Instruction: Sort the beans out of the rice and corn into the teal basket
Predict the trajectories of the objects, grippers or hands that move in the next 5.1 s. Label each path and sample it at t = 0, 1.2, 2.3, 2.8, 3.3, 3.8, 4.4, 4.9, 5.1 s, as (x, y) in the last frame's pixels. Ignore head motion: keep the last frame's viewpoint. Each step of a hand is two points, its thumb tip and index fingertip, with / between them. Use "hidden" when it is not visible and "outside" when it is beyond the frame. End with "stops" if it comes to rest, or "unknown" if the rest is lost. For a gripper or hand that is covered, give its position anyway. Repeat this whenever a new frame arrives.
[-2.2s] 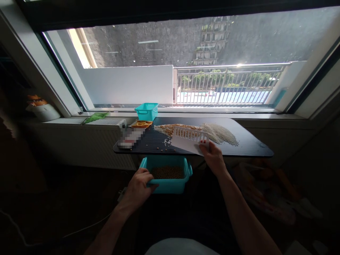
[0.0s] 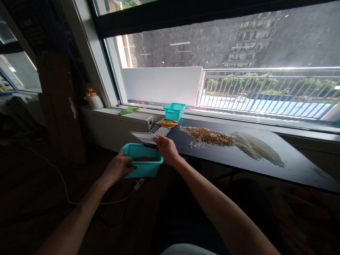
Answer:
teal basket with beans: (141, 160) (205, 184) (219, 189) (220, 189) (218, 187) (218, 187) (211, 186) (204, 182) (202, 181)
white slotted plastic scraper: (146, 137) (243, 142) (260, 158) (253, 144) (246, 148) (247, 153) (239, 156) (228, 147) (229, 150)
left hand: (135, 166)/(131, 168) (192, 189)/(189, 192) (207, 192)/(202, 194) (206, 193)/(204, 195) (206, 191)/(203, 193) (205, 190)/(202, 192) (200, 188)/(197, 190) (193, 186)/(190, 188) (191, 185)/(188, 187)
right hand: (157, 140)/(151, 137) (253, 145)/(253, 144) (279, 166)/(273, 162) (264, 148)/(262, 147) (260, 150)/(257, 148) (263, 156)/(259, 155) (255, 162)/(251, 159) (241, 151)/(239, 149) (243, 155)/(240, 152)

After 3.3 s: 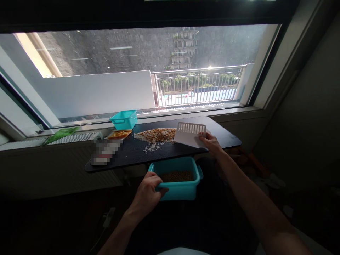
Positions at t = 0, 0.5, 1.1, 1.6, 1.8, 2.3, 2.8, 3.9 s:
teal basket with beans: (175, 178) (175, 178) (169, 180) (163, 180) (161, 180) (162, 180) (165, 181) (170, 183)
white slotted plastic scraper: (190, 135) (189, 139) (184, 144) (175, 139) (176, 142) (187, 135) (182, 136) (190, 143)
left hand: (166, 187)/(163, 191) (165, 187)/(162, 191) (160, 188)/(157, 192) (153, 189)/(151, 193) (152, 189)/(149, 194) (154, 189)/(150, 193) (155, 190)/(153, 194) (157, 192)/(154, 197)
right hand: (198, 133)/(197, 132) (197, 138)/(197, 137) (193, 145)/(193, 143) (183, 139)/(184, 138) (184, 143)/(184, 141) (193, 135)/(195, 134) (188, 136)/(189, 135) (198, 142)/(200, 144)

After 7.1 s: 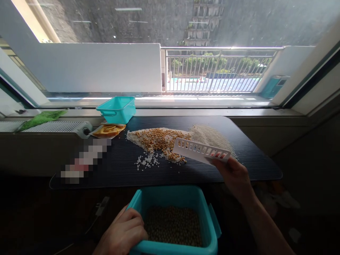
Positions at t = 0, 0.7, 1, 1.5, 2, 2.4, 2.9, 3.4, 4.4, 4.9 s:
teal basket with beans: (173, 222) (176, 223) (176, 223) (175, 224) (173, 223) (171, 223) (160, 219) (152, 219) (162, 223) (172, 222)
white slotted plastic scraper: (201, 152) (211, 156) (215, 161) (221, 169) (210, 161) (214, 175) (203, 168) (154, 170) (205, 150) (199, 154)
left hand: (145, 242)/(140, 251) (154, 234)/(151, 247) (156, 232)/(151, 248) (154, 232)/(153, 248) (153, 235)/(151, 249) (152, 232)/(149, 247) (143, 229)/(139, 243) (131, 231)/(129, 246) (140, 235)/(139, 249) (150, 233)/(149, 246)
right hand: (212, 160)/(211, 155) (223, 162)/(222, 158) (228, 168)/(225, 163) (237, 179)/(235, 173) (224, 167)/(222, 164) (230, 181)/(227, 174) (217, 175)/(216, 168) (171, 171)/(168, 169) (213, 156)/(214, 152) (211, 159)/(210, 155)

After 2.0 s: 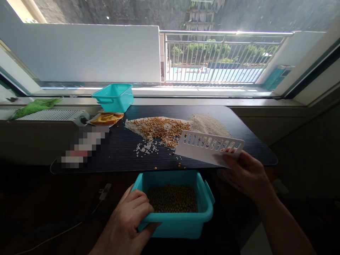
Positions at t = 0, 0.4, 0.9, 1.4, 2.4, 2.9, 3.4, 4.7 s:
teal basket with beans: (172, 203) (170, 203) (160, 200) (152, 200) (161, 203) (171, 203) stops
white slotted plastic scraper: (209, 148) (212, 160) (202, 154) (153, 156) (204, 137) (198, 141) (203, 145) (217, 163)
left hand: (153, 213)/(151, 225) (152, 211)/(149, 223) (144, 209)/(140, 220) (132, 210)/(131, 222) (141, 213)/(140, 225) (150, 212)/(150, 222) (150, 211)/(150, 221) (149, 209)/(147, 220)
right hand: (223, 153)/(220, 150) (228, 165)/(225, 160) (216, 160)/(214, 154) (170, 156)/(167, 155) (212, 143)/(213, 139) (210, 145)/(209, 142) (214, 150)/(214, 146) (230, 169)/(227, 164)

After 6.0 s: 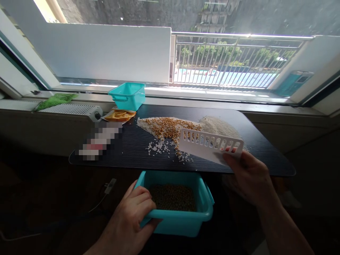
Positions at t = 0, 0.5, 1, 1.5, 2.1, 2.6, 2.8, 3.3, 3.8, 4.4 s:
white slotted plastic scraper: (210, 147) (212, 150) (210, 155) (212, 157) (209, 160) (213, 153) (225, 148) (218, 140) (211, 148) (214, 149)
right hand: (222, 152)/(221, 148) (224, 155)/(223, 152) (224, 161)/(222, 156) (226, 164)/(223, 159) (224, 164)/(220, 159) (226, 160)/(225, 155) (235, 155)/(236, 151) (225, 147)/(227, 144) (224, 155)/(223, 151) (226, 155)/(225, 152)

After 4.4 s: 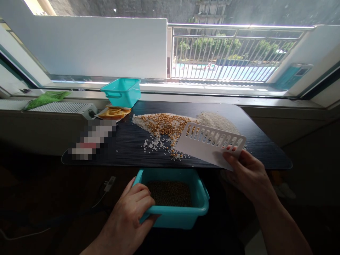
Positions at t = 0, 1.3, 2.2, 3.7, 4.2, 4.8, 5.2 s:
teal basket with beans: (169, 198) (170, 197) (167, 197) (165, 196) stops
white slotted plastic scraper: (210, 145) (215, 160) (204, 150) (201, 139) (204, 146) (195, 141) (194, 146)
right hand: (222, 151)/(222, 147) (232, 164)/(230, 159) (218, 155)/(217, 150) (214, 145)/(213, 142) (218, 151)/(216, 147) (208, 146)/(206, 142) (208, 151)/(206, 147)

